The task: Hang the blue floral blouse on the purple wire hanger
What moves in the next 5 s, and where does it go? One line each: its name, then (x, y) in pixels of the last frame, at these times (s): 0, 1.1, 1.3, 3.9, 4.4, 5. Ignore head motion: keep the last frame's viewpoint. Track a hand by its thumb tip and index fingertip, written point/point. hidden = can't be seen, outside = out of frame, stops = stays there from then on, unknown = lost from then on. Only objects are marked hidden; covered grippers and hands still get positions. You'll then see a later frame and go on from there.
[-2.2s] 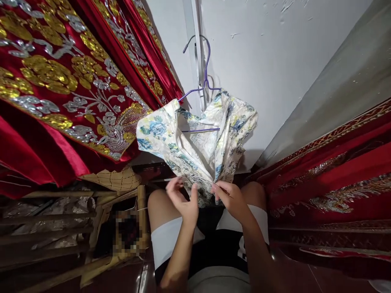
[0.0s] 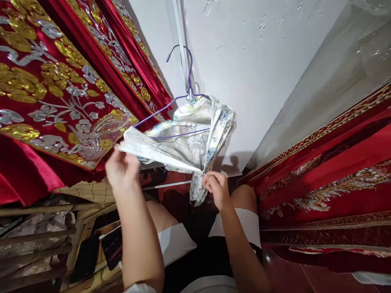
blue floral blouse: (192, 145) (203, 185) (198, 176) (147, 241) (172, 161) (181, 157)
left hand: (124, 150)/(124, 141) (198, 187)/(199, 173) (184, 188)/(189, 182) unknown
right hand: (207, 176)/(205, 185) (206, 165)/(207, 162) (199, 132)/(193, 123) (194, 231)/(182, 204) (221, 192)/(218, 201) (196, 185)/(199, 187)

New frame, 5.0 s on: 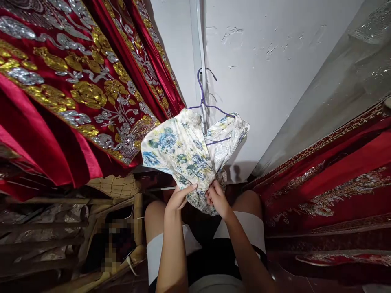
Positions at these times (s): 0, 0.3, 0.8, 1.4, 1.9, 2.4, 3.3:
blue floral blouse: (192, 160) (194, 159) (208, 157) (215, 159) (203, 157) (204, 158) (217, 186)
left hand: (195, 187)/(192, 174) (185, 180)/(180, 175) (213, 190)/(211, 187) (204, 158)/(201, 148) (195, 127)/(198, 129) (157, 159)/(157, 156) (217, 189)/(218, 192)
right hand: (206, 185)/(208, 188) (211, 187)/(213, 195) (211, 180)/(213, 189) (210, 132)/(209, 140) (207, 142)/(209, 152) (207, 186)/(209, 196) (228, 172)/(207, 175)

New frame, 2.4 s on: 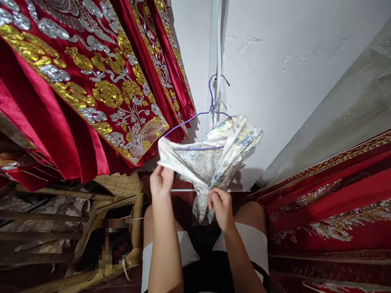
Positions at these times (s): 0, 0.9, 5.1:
blue floral blouse: (211, 163) (223, 194) (202, 161)
purple wire hanger: (211, 113) (211, 113) (240, 96)
left hand: (163, 160)/(163, 157) (223, 197)/(224, 201) (176, 177)/(186, 175)
right hand: (212, 192)/(213, 203) (235, 180)/(212, 181) (253, 144)/(260, 117)

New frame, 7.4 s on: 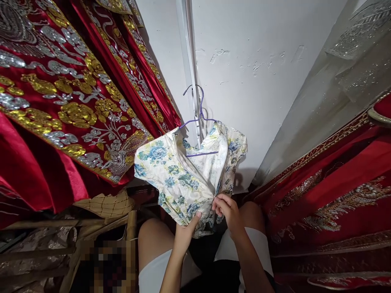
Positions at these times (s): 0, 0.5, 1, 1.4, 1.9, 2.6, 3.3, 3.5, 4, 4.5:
blue floral blouse: (192, 177) (204, 166) (204, 167) (205, 171) (200, 169) (204, 168) (212, 213) (207, 222) (198, 196) (196, 181)
left hand: (199, 212)/(193, 203) (209, 204)/(210, 207) (213, 208)/(216, 210) (192, 165)/(195, 157) (191, 137)/(190, 145) (155, 179)/(156, 181) (206, 204)/(211, 201) (198, 202)/(200, 175) (169, 198)/(161, 208) (160, 159)/(162, 164)
right hand: (214, 198)/(215, 207) (208, 204)/(213, 215) (206, 132)/(209, 141) (205, 140)/(205, 152) (204, 154)/(208, 164) (209, 188)/(214, 199) (224, 184)/(202, 199) (210, 177)/(195, 202) (214, 158)/(211, 149) (221, 149)/(216, 147)

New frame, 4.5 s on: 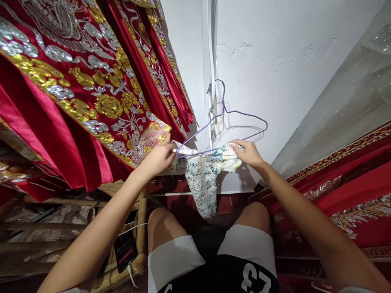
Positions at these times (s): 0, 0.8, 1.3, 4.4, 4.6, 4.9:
blue floral blouse: (206, 175) (213, 180) (203, 180) hidden hidden (206, 172)
purple wire hanger: (225, 115) (225, 115) (225, 115) hidden hidden (209, 114)
left hand: (174, 152)/(175, 157) (166, 166)/(168, 167) (169, 150)/(173, 151) unknown
right hand: (233, 146)/(227, 144) (237, 149)/(232, 147) (233, 154)/(229, 152) (253, 201)/(244, 209) (251, 197)/(248, 210) (235, 192)/(235, 203)

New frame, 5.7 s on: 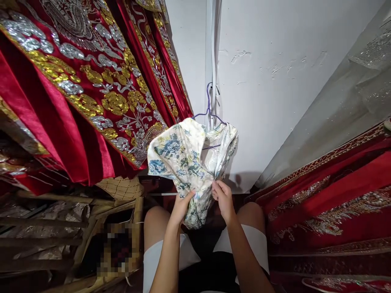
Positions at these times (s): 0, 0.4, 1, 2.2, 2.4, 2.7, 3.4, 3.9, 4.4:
blue floral blouse: (194, 167) (209, 160) (212, 163) (208, 162) (203, 158) (208, 169) (210, 208) (215, 197) (217, 194)
left hand: (194, 190)/(192, 185) (211, 195)/(210, 188) (212, 193)/(209, 194) (167, 124)/(172, 129) (146, 132)/(146, 141) (166, 174)/(169, 173) (215, 193)/(218, 193) (195, 189)/(201, 193) (202, 185)/(205, 192)
right hand: (213, 182)/(218, 193) (214, 189)/(216, 201) (215, 146)/(215, 151) (214, 157)/(216, 163) (219, 169)/(219, 175) (223, 186)/(222, 195) (214, 170)/(200, 189) (210, 178)/(211, 173) (220, 174)/(221, 174)

